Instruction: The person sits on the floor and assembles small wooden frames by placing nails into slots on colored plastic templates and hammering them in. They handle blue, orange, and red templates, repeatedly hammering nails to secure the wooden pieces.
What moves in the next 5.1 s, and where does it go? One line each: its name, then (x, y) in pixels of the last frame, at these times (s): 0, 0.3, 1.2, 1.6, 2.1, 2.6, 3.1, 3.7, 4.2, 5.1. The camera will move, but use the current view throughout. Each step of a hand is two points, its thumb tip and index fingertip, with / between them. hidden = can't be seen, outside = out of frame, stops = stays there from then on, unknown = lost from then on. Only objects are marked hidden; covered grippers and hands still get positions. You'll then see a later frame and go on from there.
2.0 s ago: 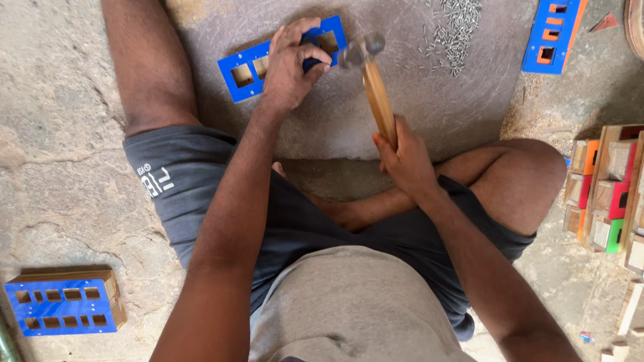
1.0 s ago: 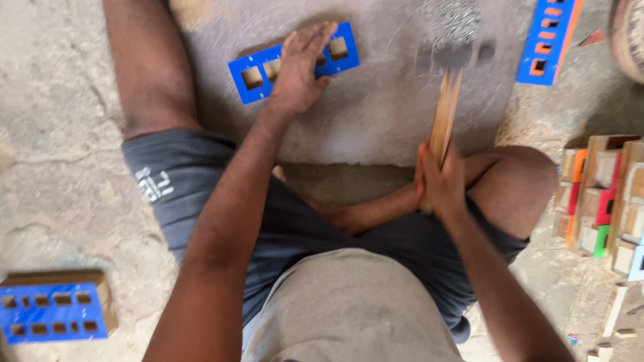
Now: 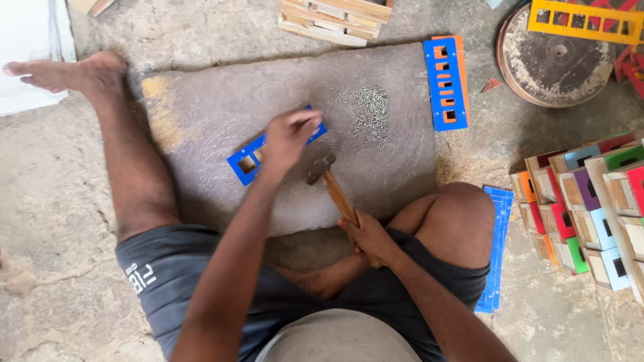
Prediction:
wooden-handled hammer: (339, 199) (337, 201) (305, 201) (278, 191) (378, 280) (330, 221) (340, 218) (333, 219) (308, 243) (308, 243)
wooden box with blue slotted top: (274, 147) (274, 147) (280, 141) (282, 141) (282, 141) (282, 139) (33, 253) outside stops
left hand: (316, 120)/(319, 115) (210, 174)/(212, 166) (269, 175)/(267, 169) (269, 175)/(268, 168) (265, 184)/(247, 137) (302, 155)/(294, 115) outside (60, 308)/(10, 340) (251, 239)/(252, 224) (241, 214)/(241, 199)
right hand: (339, 221)/(346, 225) (342, 223)/(353, 226) (328, 217)/(334, 208) (315, 212)/(321, 199) (350, 243)/(347, 220) (351, 247)/(361, 245) (358, 226)/(375, 224) (361, 204)/(372, 187) (343, 150)/(360, 121) (468, 138)/(456, 135)

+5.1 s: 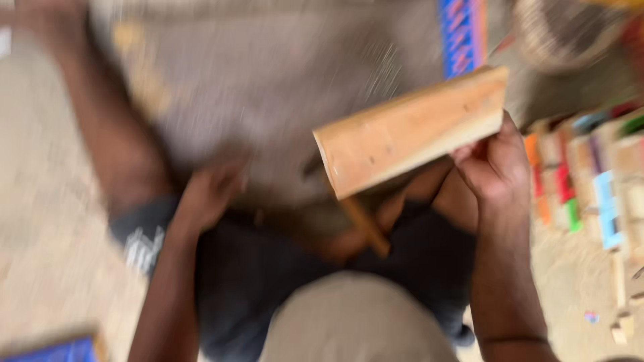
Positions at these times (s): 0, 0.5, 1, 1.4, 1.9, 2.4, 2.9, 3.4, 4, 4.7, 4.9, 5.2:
wooden-handled hammer: (357, 216) (357, 216) (357, 216) (357, 216) (353, 194) (361, 139) (383, 222) stops
open wooden box frame: (411, 131) (349, 139) (272, 124) (270, 142) (262, 138) (280, 131) (273, 133) (266, 138) (267, 137) (275, 137) (279, 136) (275, 126)
blue slotted plastic template: (459, 35) (459, 35) (459, 35) (459, 35) (459, 35) (459, 35) (459, 35) (458, 35) (473, 70) (275, 135) (279, 134) (275, 123)
left hand: (243, 183)/(240, 167) (244, 173)/(240, 156) (207, 141)/(206, 126) (217, 154)/(212, 137) (270, 158)/(264, 108) (325, 143)/(285, 105) (313, 147)/(284, 104) (301, 151)/(276, 109) (306, 151)/(278, 107) (236, 167)/(233, 130) (239, 165)/(234, 128) (238, 153)/(223, 132)
right hand: (494, 102)/(482, 98) (412, 118)/(403, 115) (264, 174)/(265, 149) (293, 195)/(290, 183) (351, 194)/(354, 165) (367, 132)/(379, 113) (391, 178)/(399, 159) (435, 72)/(475, 50) (466, 63)/(473, 63) (321, 147)/(306, 111) (325, 143)/(317, 109) (318, 134)/(319, 117)

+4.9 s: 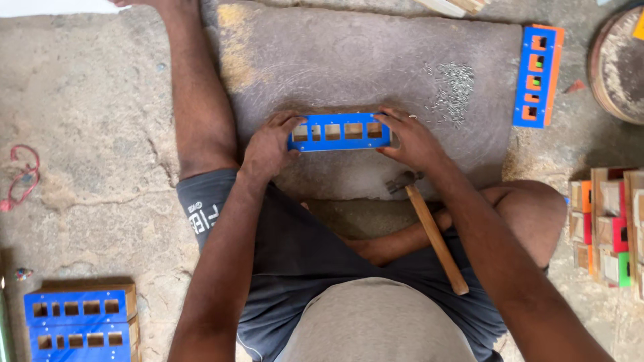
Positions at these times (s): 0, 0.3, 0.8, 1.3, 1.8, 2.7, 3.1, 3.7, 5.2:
wooden-handled hammer: (431, 231) (431, 231) (431, 231) (431, 231) (431, 231) (431, 231) (431, 231) (401, 155) (423, 171)
open wooden box frame: (339, 134) (335, 124) (322, 118) (316, 120) (318, 120) (324, 118) stops
blue slotted plastic template: (339, 132) (335, 121) (322, 115) (316, 118) (317, 117) (325, 116) stops
left hand: (296, 153)/(301, 117) (294, 142)/(286, 121) (296, 135)/(281, 107) (420, 109)/(418, 110) (343, 111)/(349, 105) (351, 119)/(351, 113) (352, 131)/(353, 125) (354, 131)/(353, 124) (337, 136)/(348, 93)
right hand: (379, 149)/(379, 115) (375, 139)/(380, 123) (360, 130)/(366, 115) (364, 137)/(365, 132) (357, 133)/(362, 120) (363, 132)/(363, 97) (371, 149)/(379, 114) (393, 178)/(404, 158) (408, 181)/(411, 190)

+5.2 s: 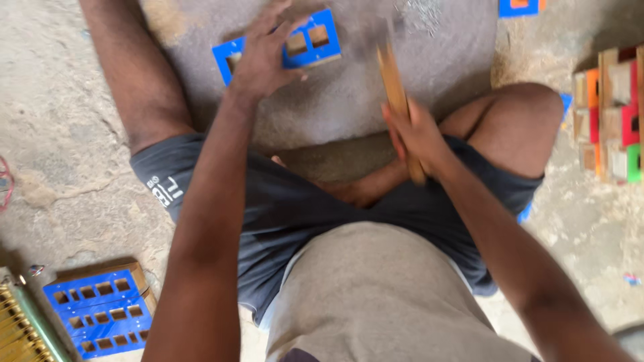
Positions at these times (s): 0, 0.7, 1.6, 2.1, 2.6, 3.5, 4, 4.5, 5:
wooden-handled hammer: (395, 96) (366, 120) (362, 123) (370, 122) (333, 100) (316, 92) (364, 91) (370, 138) (366, 148)
open wooden box frame: (279, 51) (299, 43) (299, 42) (302, 37) (305, 36) (309, 35) (309, 35) (303, 37) (271, 47)
blue slotted plastic template: (278, 48) (297, 40) (298, 38) (301, 34) (304, 34) (309, 33) (309, 33) (303, 36) (270, 45)
left hand: (300, 76)/(298, 20) (277, 85)/(256, 16) (272, 51)/(273, 40) (271, 76)/(267, 67) (282, 78)/(280, 70) (274, 85)/(254, 38) (276, 84)/(259, 36) (336, 47)/outside (230, 67)/(222, 66)
right hand: (383, 111)/(389, 121) (362, 146)/(377, 126) (355, 145)/(366, 128) (368, 143)/(372, 146) (345, 133)/(350, 120) (347, 114)/(351, 105) (358, 119)/(366, 111) (370, 145)/(385, 128) (323, 49)/(332, 32)

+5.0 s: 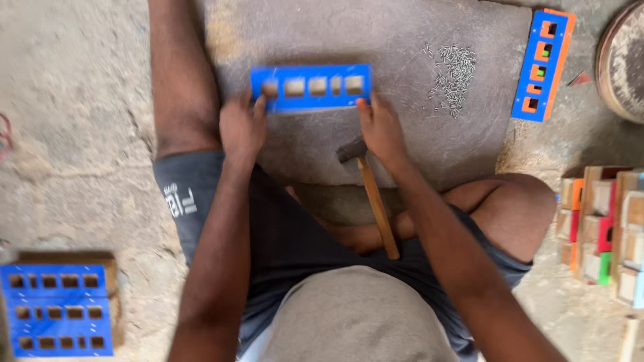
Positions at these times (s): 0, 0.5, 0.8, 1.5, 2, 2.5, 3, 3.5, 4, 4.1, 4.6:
wooden-handled hammer: (373, 198) (360, 190) (338, 148) (368, 177) (384, 160) (373, 137) (388, 146) (383, 180) (375, 177) (374, 177) (371, 174)
open wooden box frame: (311, 88) (303, 99) (303, 99) (303, 99) (305, 97) (303, 97) (303, 97) (334, 91) stops
blue slotted plastic template: (311, 86) (303, 96) (303, 96) (303, 96) (305, 96) (303, 96) (304, 96) (333, 89) stops
left hand: (268, 95)/(259, 91) (373, 102)/(375, 85) (423, 102)/(421, 93) (306, 93)/(307, 86) (338, 107)/(337, 103) (339, 109)/(339, 103) (330, 115)/(334, 65) (409, 96)/(409, 84) (419, 85)/(420, 84) stops
right hand: (357, 102)/(367, 89) (354, 230)/(354, 186) (345, 220)/(338, 184) (369, 189)/(364, 179) (379, 183)/(381, 184) (377, 163)/(386, 147) (392, 171)/(400, 159) (379, 205)/(383, 209) (370, 197)/(375, 200) (370, 196)/(374, 200) (366, 195)/(369, 197)

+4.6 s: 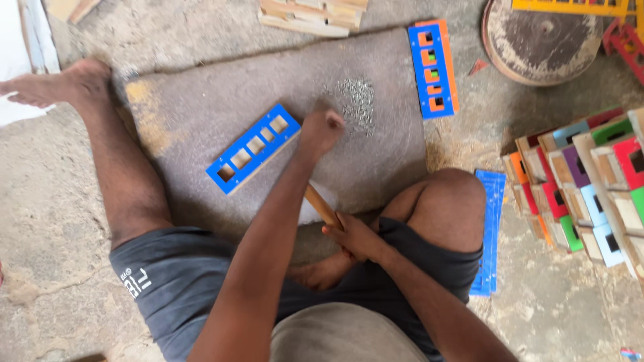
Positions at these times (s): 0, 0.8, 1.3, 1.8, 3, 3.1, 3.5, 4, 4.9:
wooden-handled hammer: (322, 208) (308, 205) (298, 207) (276, 194) (302, 179) (323, 188) (327, 212) (339, 201) (326, 226)
open wooden box frame: (255, 151) (255, 151) (261, 144) (263, 145) (262, 146) (266, 142) (189, 142) outside outside
blue slotted plastic template: (254, 149) (254, 149) (260, 142) (262, 143) (261, 145) (265, 140) (154, 252) outside outside
left hand: (341, 121)/(339, 116) (217, 174)/(211, 161) (253, 177)/(251, 173) (252, 178)/(251, 172) (250, 186)/(230, 143) (262, 180)/(240, 138) (184, 150)/(177, 115) outside (268, 204)/(267, 198)
right hand: (323, 228)/(331, 229) (316, 219)/(319, 218) (314, 222)/(322, 218) (302, 210)/(307, 199) (323, 208)/(329, 202) (337, 217)/(342, 215) (341, 227)/(353, 228) (358, 206)/(368, 199) (370, 185)/(362, 180)

